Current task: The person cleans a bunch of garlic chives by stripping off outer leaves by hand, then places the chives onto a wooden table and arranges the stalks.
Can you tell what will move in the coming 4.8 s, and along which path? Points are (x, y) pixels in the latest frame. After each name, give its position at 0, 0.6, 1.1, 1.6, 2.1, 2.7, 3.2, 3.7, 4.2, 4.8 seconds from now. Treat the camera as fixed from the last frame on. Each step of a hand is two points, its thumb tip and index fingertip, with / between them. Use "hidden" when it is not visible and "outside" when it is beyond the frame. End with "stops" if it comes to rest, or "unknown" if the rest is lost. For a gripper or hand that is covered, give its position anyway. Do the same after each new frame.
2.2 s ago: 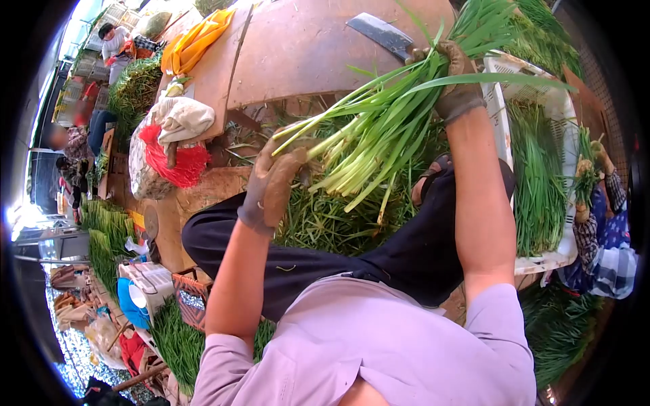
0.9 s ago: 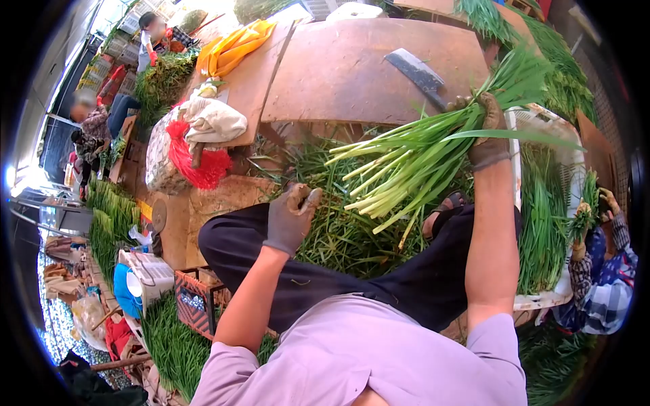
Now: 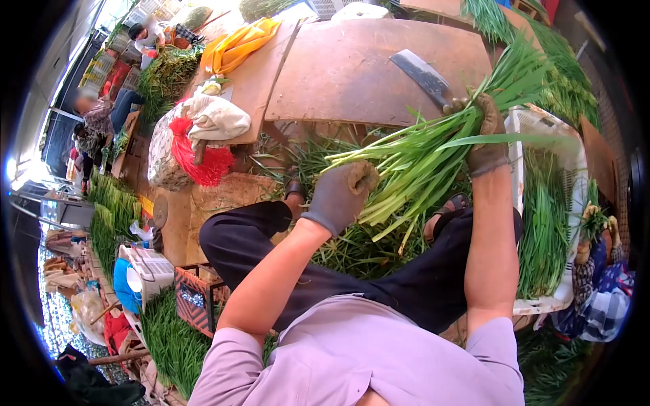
left hand: (375, 177)/(370, 174) (381, 173)/(379, 169) (352, 166)/(358, 173) (374, 189)/(369, 170) (380, 165)/(378, 162) (365, 182)/(365, 171) (376, 175)/(372, 169) (363, 172)/(358, 170) (369, 180)/(372, 170) (382, 169)/(378, 166)

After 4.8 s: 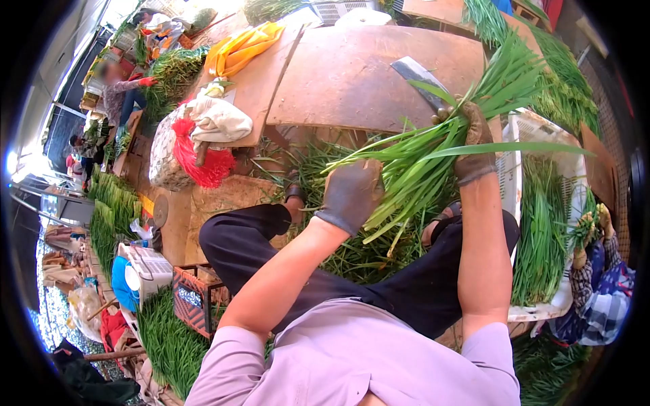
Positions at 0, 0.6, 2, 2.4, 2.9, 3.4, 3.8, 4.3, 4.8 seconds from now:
left hand: (378, 174)/(375, 171) (374, 223)/(377, 211) (386, 193)/(385, 193) (380, 190)/(382, 191) (404, 195)/(401, 196) (388, 213)/(389, 221) (359, 173)/(357, 163) (348, 163)/(352, 162) (356, 163)/(354, 157)

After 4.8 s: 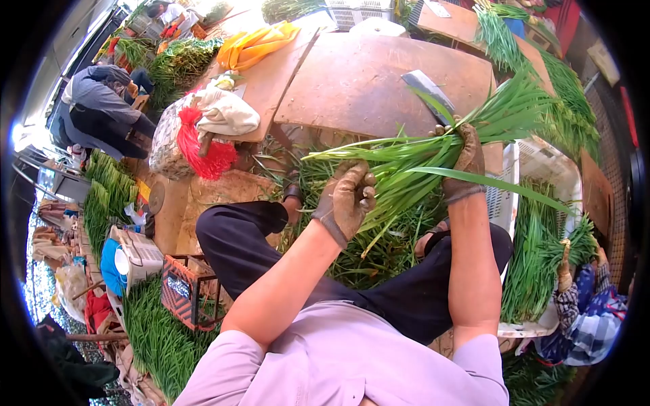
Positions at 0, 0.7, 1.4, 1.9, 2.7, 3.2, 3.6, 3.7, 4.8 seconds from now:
bunch of garlic chives: (429, 158) (421, 162) (437, 157) (444, 157) (444, 158) (446, 150) (442, 155) stops
left hand: (362, 168)/(360, 162) (357, 167)/(356, 168) (303, 172)/(296, 169) (303, 168)/(299, 170) (395, 181)/(400, 172) (410, 206)/(410, 186) (377, 191)/(380, 177) (382, 197)/(384, 183) (391, 167)/(392, 159)
right hand: (462, 123)/(457, 121) (454, 124)/(448, 123) (476, 124)/(469, 124) (486, 123)/(476, 119) (477, 121)/(468, 117) (481, 118)/(471, 113) (478, 119)/(465, 116) (476, 118)/(466, 114) (480, 121)/(465, 106)

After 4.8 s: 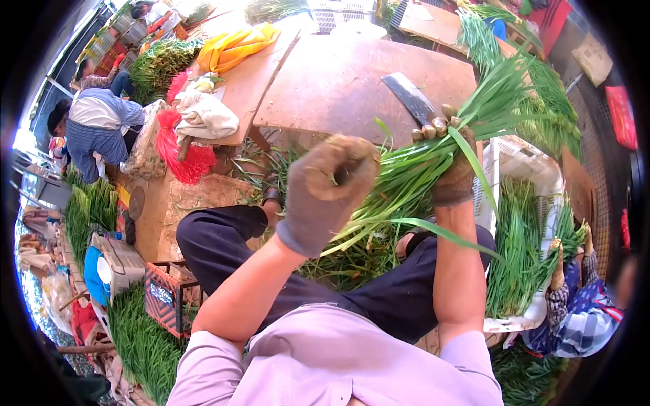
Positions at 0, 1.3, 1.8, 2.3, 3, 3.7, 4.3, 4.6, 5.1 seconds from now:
bunch of garlic chives: (425, 160) (422, 157) (424, 152) (420, 152) (416, 159) (410, 152) (409, 148) (407, 146) (401, 144)
left hand: (372, 169)/(374, 161) (377, 186)/(383, 168) (396, 175)/(397, 160) (395, 129)/(387, 134) (342, 203)/(343, 196) (351, 173)/(355, 161) (344, 135)/(338, 132) (330, 169)/(330, 163) (339, 160)/(341, 153)
right hand: (461, 122)/(446, 107) (452, 120)/(438, 108) (441, 119)/(429, 108) (446, 122)/(427, 110) (447, 114)/(426, 106) (440, 111)/(422, 104) (438, 105)/(421, 99) (442, 103)/(421, 91) (432, 103)/(412, 92)

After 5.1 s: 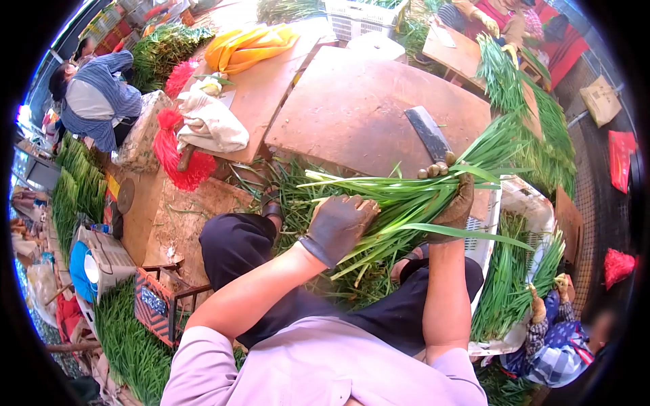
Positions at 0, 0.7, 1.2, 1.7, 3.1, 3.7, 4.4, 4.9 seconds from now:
bunch of garlic chives: (425, 196) (426, 201) (427, 202) (429, 200) (414, 151) (371, 128) stops
left hand: (369, 214)/(371, 207) (365, 246)/(367, 237) (375, 223)/(367, 219) (345, 205)/(344, 207) (308, 170)/(305, 169) (318, 136)/(311, 122) (341, 135)/(341, 117) (341, 138)/(341, 128)
right hand: (466, 169)/(450, 154) (473, 170)/(456, 157) (475, 171)/(460, 158) (475, 173)/(460, 161) (431, 81)/(410, 91) (438, 127)/(446, 118) (385, 169)/(393, 152) (389, 154)/(397, 155)

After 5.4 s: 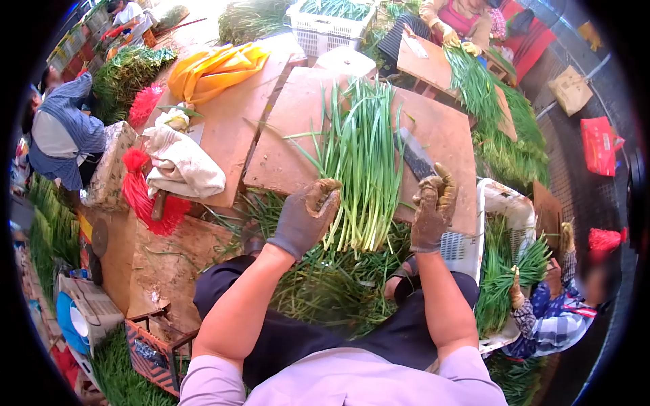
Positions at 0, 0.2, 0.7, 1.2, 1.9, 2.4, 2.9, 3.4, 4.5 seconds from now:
left hand: (334, 194)/(336, 185) (352, 211)/(356, 202) (361, 235)/(369, 220) (343, 218)/(340, 211) (348, 238)/(349, 228) (369, 209)/(371, 199) (362, 216)/(366, 207) (389, 233)/(381, 226) (399, 244)/(405, 267)
right hand: (430, 182)/(435, 169) (385, 190)/(390, 179) (412, 201)/(415, 197) (394, 177)/(399, 176) (374, 214)/(373, 193) (378, 212)/(375, 202) (388, 263)/(385, 256) (396, 203)/(398, 196) (456, 222)/(445, 223)

